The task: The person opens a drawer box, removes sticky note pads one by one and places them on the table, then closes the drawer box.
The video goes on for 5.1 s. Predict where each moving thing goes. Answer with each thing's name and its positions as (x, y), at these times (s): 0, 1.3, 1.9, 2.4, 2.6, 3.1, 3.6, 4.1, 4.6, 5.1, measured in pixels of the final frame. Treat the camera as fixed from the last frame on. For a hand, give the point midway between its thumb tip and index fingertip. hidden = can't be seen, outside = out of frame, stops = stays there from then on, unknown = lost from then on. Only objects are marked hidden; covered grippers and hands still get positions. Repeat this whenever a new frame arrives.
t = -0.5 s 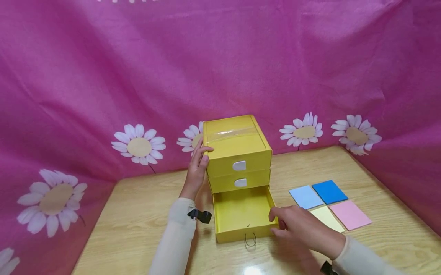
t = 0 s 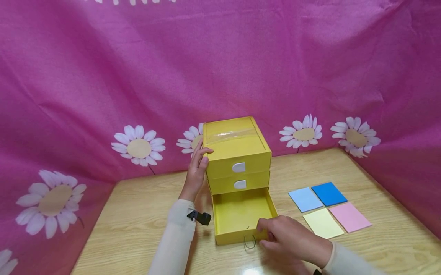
yellow cardboard drawer with wire loop handle: (245, 219) (245, 219) (245, 219) (245, 216) (244, 215) (243, 210) (242, 207) (240, 204) (237, 202) (235, 200)
right hand: (261, 235) (251, 246) (250, 243) (251, 238) (250, 234) (249, 225) (249, 218) (246, 212) (244, 208) (245, 206)

